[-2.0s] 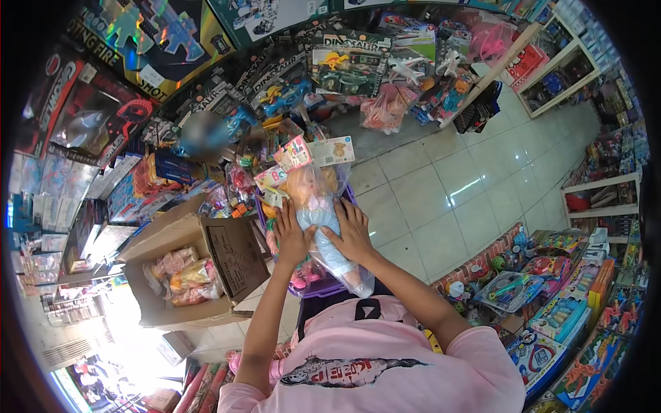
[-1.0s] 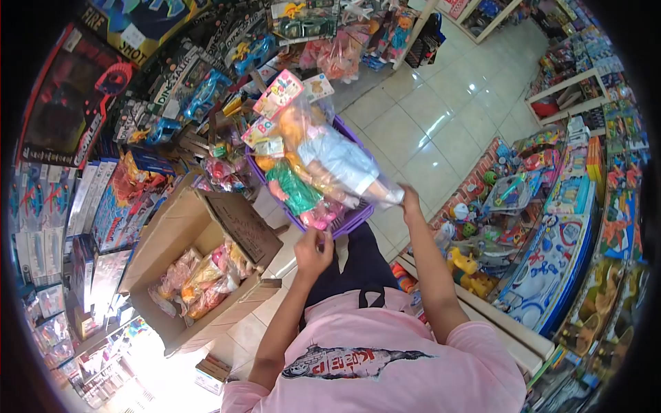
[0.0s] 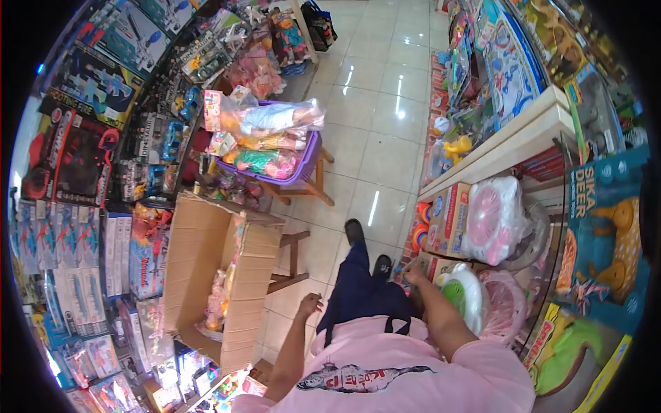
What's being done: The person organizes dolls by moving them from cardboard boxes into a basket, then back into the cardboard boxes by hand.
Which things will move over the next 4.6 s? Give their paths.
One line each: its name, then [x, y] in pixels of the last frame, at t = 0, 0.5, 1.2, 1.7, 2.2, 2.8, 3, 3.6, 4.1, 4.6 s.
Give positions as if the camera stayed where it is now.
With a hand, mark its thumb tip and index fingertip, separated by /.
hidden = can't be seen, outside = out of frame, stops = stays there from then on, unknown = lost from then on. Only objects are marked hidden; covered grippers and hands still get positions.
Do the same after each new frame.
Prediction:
bagged doll in gold dress: [218, 299] [218, 299] [218, 299] [218, 299] [221, 297] [170, 332] [180, 353] [192, 359] [186, 356] [166, 333]
bagged doll in red floral dress: [251, 302] [251, 302] [251, 302] [251, 302] [251, 302] [251, 302] [251, 302] [250, 293] [173, 307] [178, 320]
left hand: [321, 293]/[321, 297] [289, 343]/[293, 346] [188, 360]/[190, 358] [214, 320]/[217, 316] [222, 318]/[222, 309] [172, 347]/[172, 336] [178, 362]/[181, 349] [190, 366]/[190, 362] [181, 360]/[181, 358] [165, 336]/[162, 331]
right hand: [404, 272]/[406, 273] [385, 272]/[390, 271] [270, 235]/[277, 227] [223, 301]/[215, 286] [228, 293]/[220, 285] [161, 324]/[170, 320] [158, 331]/[162, 329] [241, 316]/[238, 303] [154, 314]/[155, 304] [157, 326]/[158, 313]

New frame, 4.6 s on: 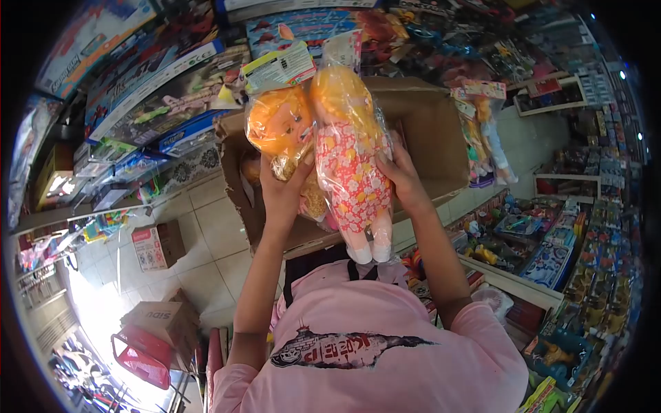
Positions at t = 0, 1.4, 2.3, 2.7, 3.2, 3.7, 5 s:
bagged doll in gold dress: [292, 150] [499, 164] [477, 127] [477, 133] [474, 128] stops
bagged doll in red floral dress: [351, 165] [519, 176] [494, 140] [494, 141] [493, 132] stops
left hand: [311, 158]/[288, 138] [502, 154]/[492, 142] [483, 145]/[476, 119] [481, 143]/[479, 120] [428, 229]/[422, 225] [376, 263]/[371, 268] [236, 178]/[232, 173]
right hand: [376, 155]/[366, 134] [538, 175]/[531, 173] [502, 137]/[510, 124] [502, 140]/[511, 125] [467, 217]/[465, 212] [461, 212]/[461, 214] [507, 114]/[502, 108]

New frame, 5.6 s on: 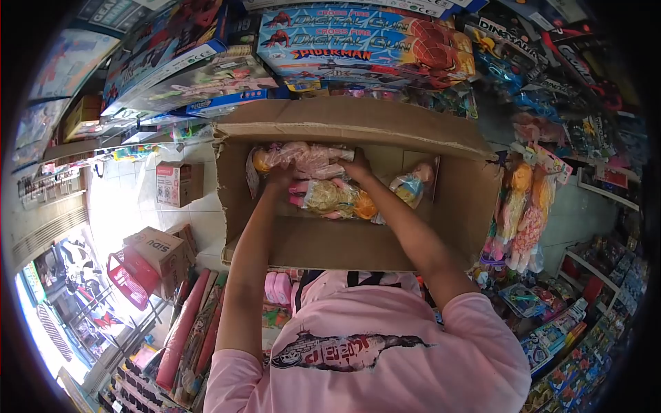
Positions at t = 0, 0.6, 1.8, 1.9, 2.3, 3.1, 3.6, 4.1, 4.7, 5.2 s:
bagged doll in pale pink dress: [305, 160] [319, 173] [231, 271] [232, 275] [236, 280] [182, 334] [244, 336] [301, 394] [392, 377] [515, 320]
bagged doll in gold dress: [333, 198] [333, 198] [321, 197] [318, 198] [269, 225] [241, 345] [302, 340] [356, 387] [436, 365] [516, 330]
bagged baby doll in yellow and blue: [407, 189] [407, 189] [407, 189] [407, 189] [407, 189] [407, 189] [409, 188] [384, 207] [510, 333] [555, 275]
left hand: [295, 158]/[282, 164] [282, 209]/[279, 206] [223, 280]/[227, 262] [221, 284]/[226, 266] [229, 295]/[231, 269] [225, 360]/[220, 327] [290, 371]/[282, 335] [345, 405]/[349, 364] [408, 390]/[430, 354] [497, 355]/[511, 313]
right hand: [337, 157]/[347, 149] [371, 154]/[371, 151] [340, 215]/[334, 178] [336, 216]/[329, 178] [288, 255]/[280, 200] [286, 314]/[266, 278] [392, 202]/[382, 187] [384, 218]/[373, 189] [520, 336]/[521, 318] [576, 267]/[573, 258]

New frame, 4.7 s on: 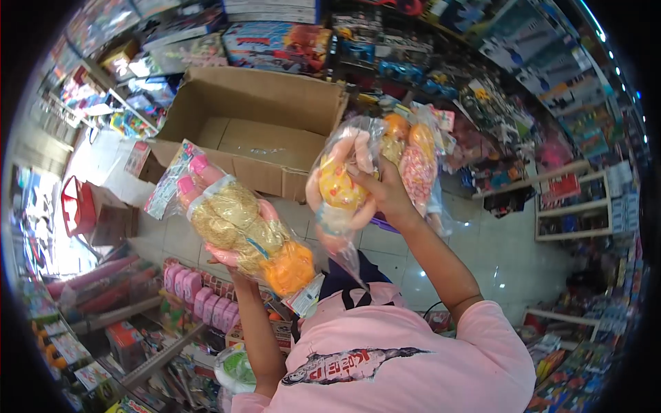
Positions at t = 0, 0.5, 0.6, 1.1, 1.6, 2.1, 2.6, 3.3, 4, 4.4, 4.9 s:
bagged doll in pale pink dress: [181, 181] [324, 125] [352, 127] [388, 125] [345, 101] [339, 79] [353, 92] [377, 146] [396, 143] [465, 164] [441, 182]
bagged doll in gold dress: [240, 225] [357, 204] [377, 204] [406, 196] [380, 176] [365, 149] [394, 130] [425, 152] [418, 159] stops
bagged baby doll in yellow and blue: [343, 186] [447, 203] [458, 206] [442, 195] [413, 158] [395, 157] hidden hidden hidden [435, 124] hidden
left hand: [198, 252]/[238, 213] [317, 202]/[351, 179] [345, 202]/[371, 178] [396, 203]/[400, 174] [356, 175]/[366, 152] [343, 122]/[351, 121] [352, 127]/[361, 128] [369, 133]/[368, 132] [395, 144]/[386, 133] [458, 158]/[457, 142] [374, 143]/[364, 146]
right hand: [351, 171]/[348, 154] [483, 185]/[475, 178] [490, 188]/[482, 181] [466, 174]/[458, 171] [425, 137]/[437, 123] [389, 176]/[396, 144] [434, 143]/[432, 113] [414, 177]/[444, 143] [442, 165]/[449, 141] [476, 157]/[474, 147] [456, 165]/[454, 161]

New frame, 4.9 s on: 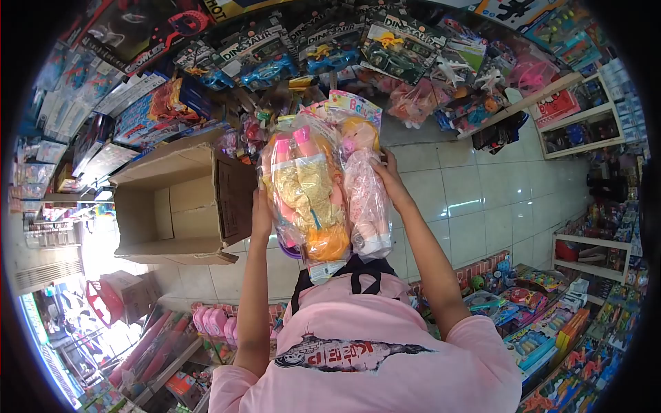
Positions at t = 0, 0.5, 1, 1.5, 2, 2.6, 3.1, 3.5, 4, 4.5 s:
purple plastic basket: [291, 246] [319, 214] [324, 214] [353, 217] [461, 231] [482, 249] [465, 238] stops
bagged doll in pale pink dress: [366, 188] [364, 187] [370, 189] [409, 210] [492, 245] [496, 271] [477, 257] [469, 254] stops
bagged doll in gold dress: [308, 194] [309, 193] [310, 196] [355, 196] [468, 216] [487, 243] [468, 235] [457, 237] stops
left hand: [262, 188]/[265, 183] [275, 190]/[273, 179] [264, 180]/[276, 178] [319, 164]/[328, 170] [461, 177]/[457, 184] [487, 216]/[480, 221] [474, 218]/[468, 220] [466, 217]/[460, 218] [460, 217]/[452, 216] [460, 223]/[451, 223]
right hand: [376, 161]/[381, 148] [371, 157]/[371, 150] [382, 152]/[367, 160] [424, 183]/[406, 181] [503, 231]/[488, 223] [508, 270]/[498, 264] [481, 259]/[477, 255] [472, 255]/[467, 254] [472, 269]/[468, 274] [478, 293]/[473, 295]

